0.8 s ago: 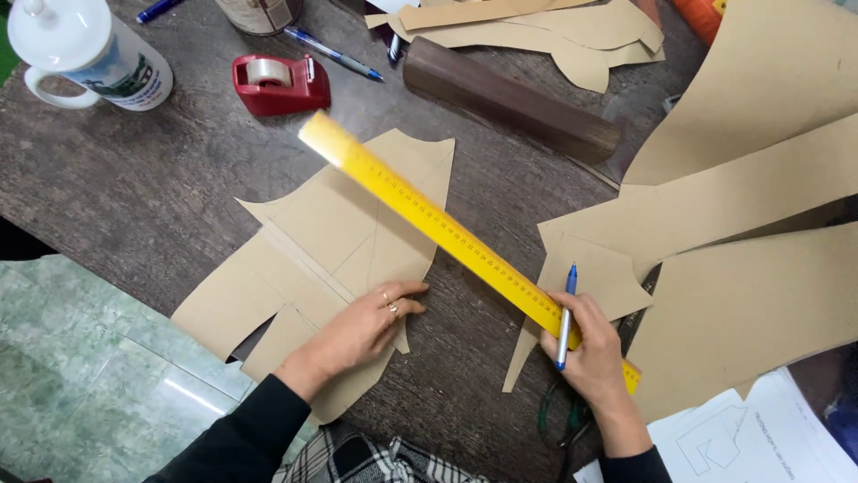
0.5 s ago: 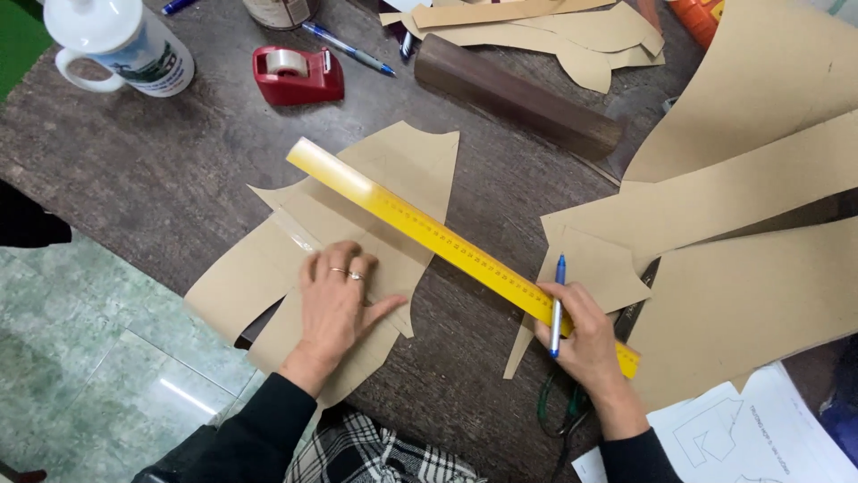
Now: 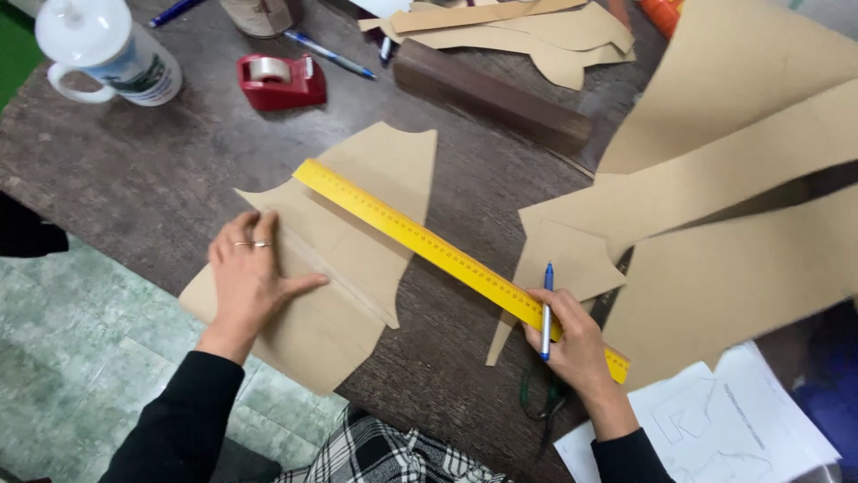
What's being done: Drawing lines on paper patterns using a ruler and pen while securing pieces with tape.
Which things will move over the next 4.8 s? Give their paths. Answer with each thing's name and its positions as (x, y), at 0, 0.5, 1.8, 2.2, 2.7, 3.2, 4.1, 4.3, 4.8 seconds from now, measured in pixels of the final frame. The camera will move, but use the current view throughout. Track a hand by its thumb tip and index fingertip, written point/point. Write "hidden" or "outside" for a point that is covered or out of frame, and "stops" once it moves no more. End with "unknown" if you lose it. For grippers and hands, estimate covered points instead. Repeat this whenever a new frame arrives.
yellow ruler: (463, 268) (463, 288) (431, 246) (428, 242) (400, 256) (385, 249) stops
blue and silver pen: (547, 311) (555, 349) (495, 309) (495, 302) (481, 299) (466, 282) (486, 268) stops
taped brown paper pattern with slit: (328, 258) (311, 237) (381, 251) (380, 255) (396, 272) (405, 269) stops
left hand: (324, 282)/(277, 216) (304, 234)/(244, 215) (343, 181)/(332, 175) (336, 218)/(340, 213) (337, 247)/(333, 248) (362, 255)/(390, 240) (405, 269)/(417, 258) stops
right hand: (521, 322)/(527, 290) (534, 360)/(541, 329) (474, 315)/(485, 286) (476, 311)/(486, 284) (463, 311)/(467, 282) (451, 291)/(453, 268) (459, 273)/(470, 250) stops

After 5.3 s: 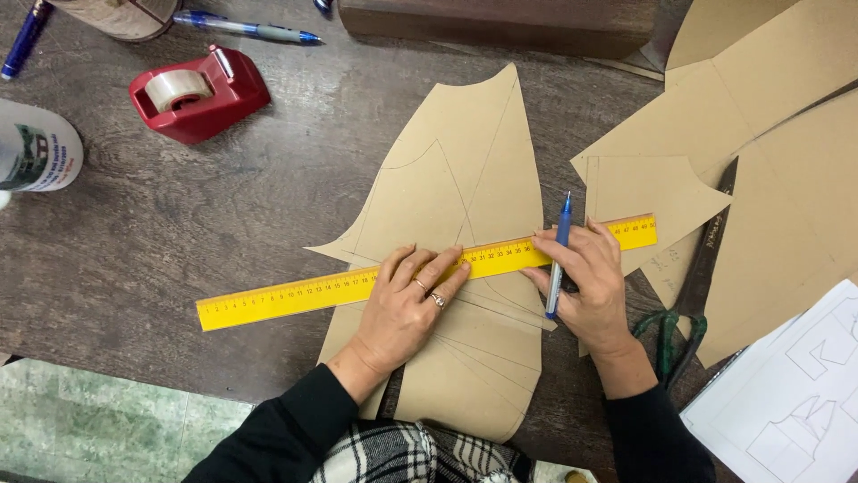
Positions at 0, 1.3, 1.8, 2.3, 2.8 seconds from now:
blue and silver pen: (559, 256) (560, 252) (560, 253) (560, 252) (547, 230)
right hand: (523, 268)/(533, 240) (524, 265)/(533, 235) (524, 265)/(532, 235) (525, 264)/(532, 235) (516, 231)/(505, 214)

